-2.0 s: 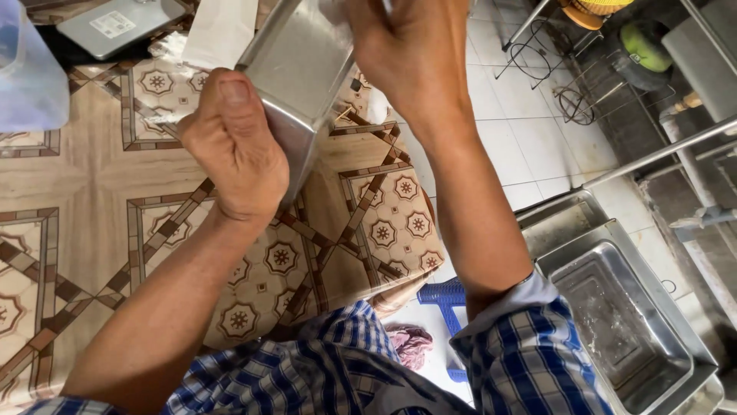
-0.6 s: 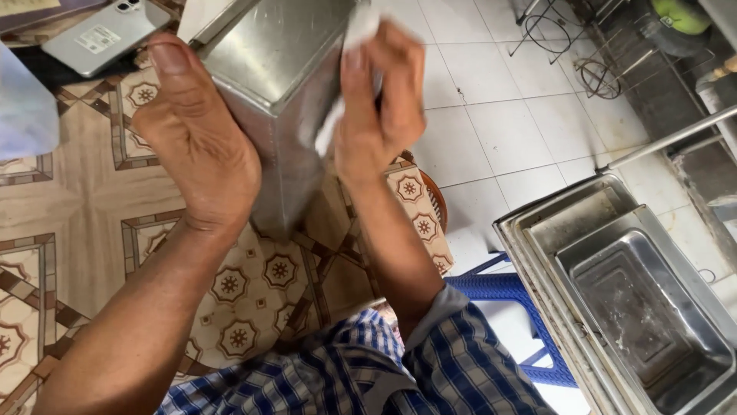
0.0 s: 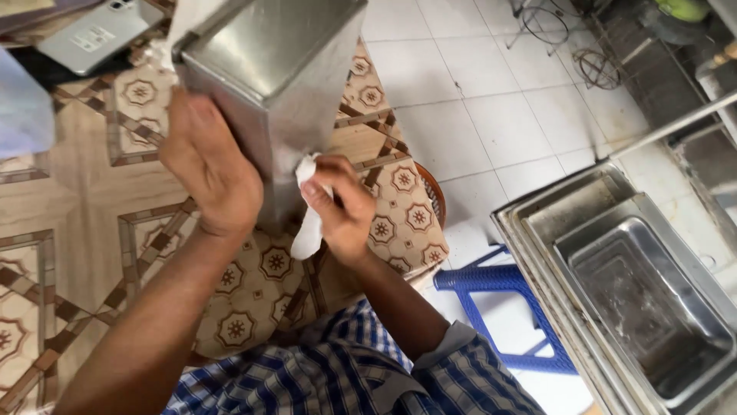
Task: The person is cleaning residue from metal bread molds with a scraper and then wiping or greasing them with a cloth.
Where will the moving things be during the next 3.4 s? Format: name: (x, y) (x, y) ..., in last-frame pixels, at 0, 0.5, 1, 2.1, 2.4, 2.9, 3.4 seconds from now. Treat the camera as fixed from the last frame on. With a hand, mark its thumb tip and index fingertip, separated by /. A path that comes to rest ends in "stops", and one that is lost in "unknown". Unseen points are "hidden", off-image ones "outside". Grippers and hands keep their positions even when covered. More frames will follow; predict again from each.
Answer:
long metal bread mold: (276, 92) (282, 156) (286, 186) (271, 204) (260, 215) (254, 213) (275, 193)
white wiping cloth: (307, 207) (367, 195) (377, 187) (386, 125) (330, 133) (290, 149) (224, 198)
left hand: (196, 109)/(228, 136) (275, 108)/(257, 147) (270, 172)/(254, 179) (141, 280)/(177, 260) (138, 278)/(186, 255) (131, 285)/(171, 269) (192, 261)/(171, 281)
right hand: (302, 187)/(304, 176) (372, 197)/(370, 179) (387, 192)/(378, 186) (382, 123)/(378, 112) (346, 132)/(331, 125) (294, 166)/(282, 156) (233, 226)/(227, 206)

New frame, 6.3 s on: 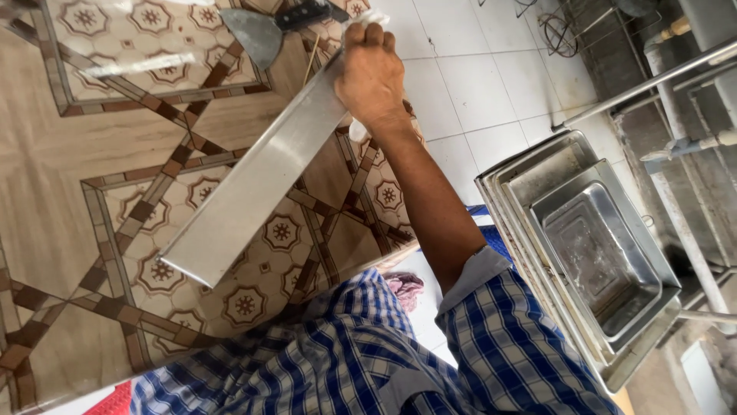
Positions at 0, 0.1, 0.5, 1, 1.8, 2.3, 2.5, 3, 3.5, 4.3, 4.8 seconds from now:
long metal bread mold: (271, 167) (267, 171) (267, 177) (276, 167) (259, 140) (377, 99) (393, 104) (414, 124) (403, 105) (124, 130) (124, 192)
white wiping cloth: (359, 63) (358, 69) (334, 101) (301, 127) (456, 189) (510, 90) hidden hidden hidden (343, 171) (343, 171)
thin wooden skewer: (312, 56) (312, 56) (312, 56) (312, 56) (312, 56) (312, 56) (312, 56) (312, 56) (312, 56) (312, 56) (307, 71)
right hand: (364, 75)/(358, 38) (365, 77)/(357, 38) (356, 98)/(339, 82) (316, 129)/(304, 108) (455, 67)/(451, 60) outside outside (468, 9)/outside outside/(440, 1) (359, 135)/(349, 110) (289, 130)/(296, 129)

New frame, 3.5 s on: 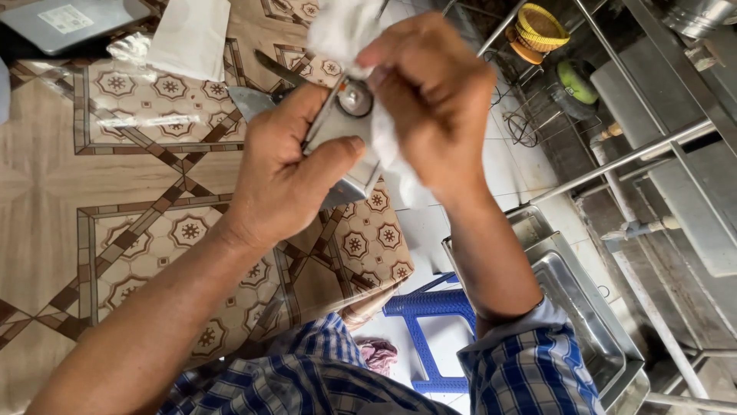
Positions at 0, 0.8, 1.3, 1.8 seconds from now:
long metal bread mold: (343, 141) (149, 140) (139, 179) (160, 202)
white wiping cloth: (359, 63) (315, 209) stops
thin wooden skewer: (283, 131) (283, 131) (291, 133) (274, 59)
left hand: (356, 139)/(346, 142) (99, 143)/(44, 88) (71, 218)/(66, 193) (123, 252)/(136, 228)
right hand: (377, 77)/(361, 79) (333, 184)/(325, 163) (274, 178)/(280, 178) (302, 135)/(306, 126)

